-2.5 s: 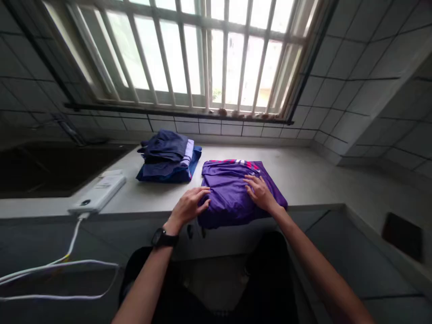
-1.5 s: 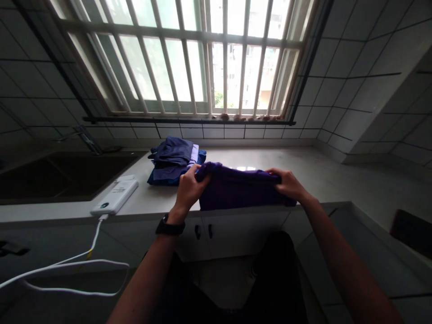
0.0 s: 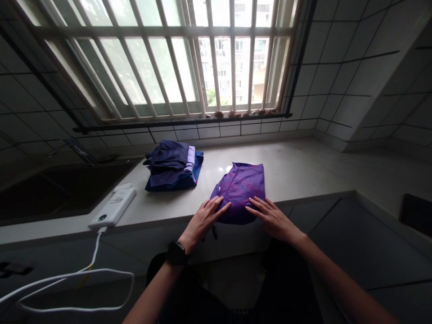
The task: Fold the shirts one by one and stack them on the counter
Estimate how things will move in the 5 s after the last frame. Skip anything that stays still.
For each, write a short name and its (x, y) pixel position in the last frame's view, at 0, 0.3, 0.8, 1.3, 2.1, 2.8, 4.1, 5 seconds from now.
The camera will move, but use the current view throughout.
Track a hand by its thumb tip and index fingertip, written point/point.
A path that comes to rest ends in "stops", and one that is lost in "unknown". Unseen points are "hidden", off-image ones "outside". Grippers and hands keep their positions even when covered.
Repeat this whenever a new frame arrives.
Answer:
purple shirt with red trim: (240, 192) (238, 194) (237, 176) (234, 179) (233, 187) (170, 155) hidden (244, 151)
dark navy shirt: (167, 159) (167, 159) (167, 159) (167, 159) (167, 159) (167, 159) hidden (248, 166)
lavender shirt: (190, 159) (190, 159) (190, 159) (190, 159) (190, 159) (190, 159) hidden (257, 176)
dark blue shirt: (175, 181) (175, 181) (175, 181) (175, 181) (175, 181) (175, 181) hidden (255, 178)
left hand: (216, 217)/(230, 204) (216, 215)/(228, 211) (223, 166)/(222, 155) (238, 191)/(238, 182) (219, 190)/(229, 187) (194, 161)/(186, 157) unknown
right hand: (262, 220)/(245, 208) (256, 209)/(243, 206) (257, 169)/(258, 164) (246, 188)/(244, 180) (251, 183)/(249, 180) (250, 185)/(248, 182) (248, 185)/(246, 183) (249, 190)/(249, 195)

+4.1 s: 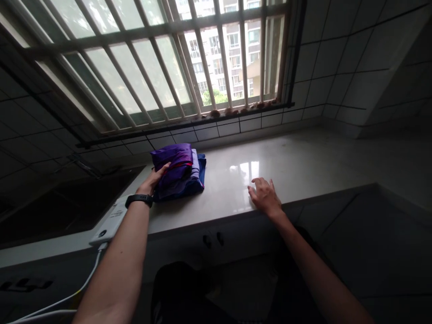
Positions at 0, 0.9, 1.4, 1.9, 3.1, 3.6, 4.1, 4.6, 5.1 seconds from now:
purple shirt with red trim: hidden (244, 149) (270, 143) (298, 137) (301, 120) (286, 125) (285, 134) (286, 130) (285, 142)
turquoise T-shirt: hidden hidden hidden (279, 134) (257, 158) stops
dark navy shirt: hidden (249, 167) (275, 158) (303, 150) (287, 121) (277, 131) (275, 149) (274, 133) (277, 157)
lavender shirt: hidden (260, 175) (281, 169) (301, 163) (294, 149) (290, 154) (291, 165) (286, 154) (287, 166)
dark blue shirt: hidden (258, 180) (282, 172) (303, 165) (289, 170) stops
right hand: (250, 187)/(249, 184) (252, 192)/(253, 197) (252, 196)/(252, 198) (256, 192)/(253, 195) (304, 127)/(308, 127) (292, 133)/(294, 130) (279, 146)/(287, 136) (284, 137)/(287, 130) (292, 160)/(281, 147)

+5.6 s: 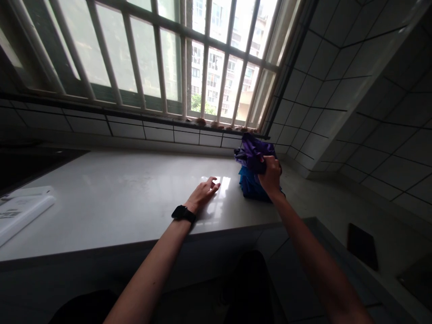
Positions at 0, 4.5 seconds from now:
purple shirt with red trim: (258, 151) (219, 184)
dark navy shirt: (248, 161) (202, 192)

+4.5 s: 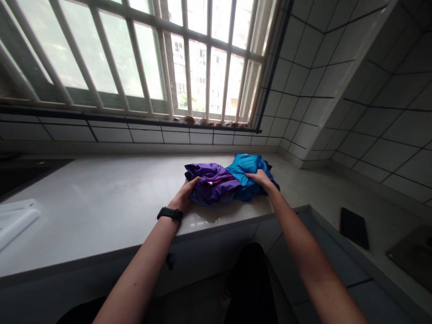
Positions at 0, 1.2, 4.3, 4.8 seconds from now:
purple shirt with red trim: (212, 182) (194, 181) hidden hidden
dark blue shirt: (267, 177) (253, 171) hidden hidden
left hand: (204, 177)/(205, 176) (204, 174)/(206, 175) (208, 196)/(202, 193) (203, 202)/(199, 201)

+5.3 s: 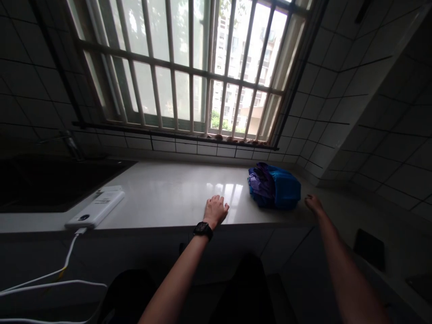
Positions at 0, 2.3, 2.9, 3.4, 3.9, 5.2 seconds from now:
turquoise T-shirt: (285, 187) (231, 167) (199, 216) (201, 212) (208, 210) (200, 209)
right hand: (307, 192)/(308, 187) (251, 102)/(237, 113) (218, 189)/(223, 181) (214, 200)/(217, 202) (220, 198)/(217, 203) (226, 192)/(228, 202)

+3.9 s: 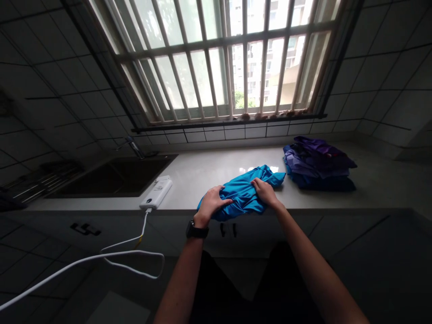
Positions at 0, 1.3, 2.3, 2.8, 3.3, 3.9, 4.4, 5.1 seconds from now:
turquoise T-shirt: (242, 193) (233, 192) (224, 205) (255, 220) (235, 216) (244, 191) (241, 200) (236, 201)
left hand: (233, 200)/(227, 190) (235, 193)/(226, 179) (203, 197)/(201, 214) (248, 210)/(243, 183) (226, 181)/(222, 187) (224, 170)/(221, 160) (212, 186)/(208, 186) (186, 180)/(184, 179)
right hand: (252, 181)/(250, 185) (258, 174)/(262, 185) (246, 206)/(246, 210) (243, 179)/(244, 180) (250, 223)/(248, 215) (258, 153)/(260, 141) (247, 185)/(247, 178) (247, 185)/(247, 178)

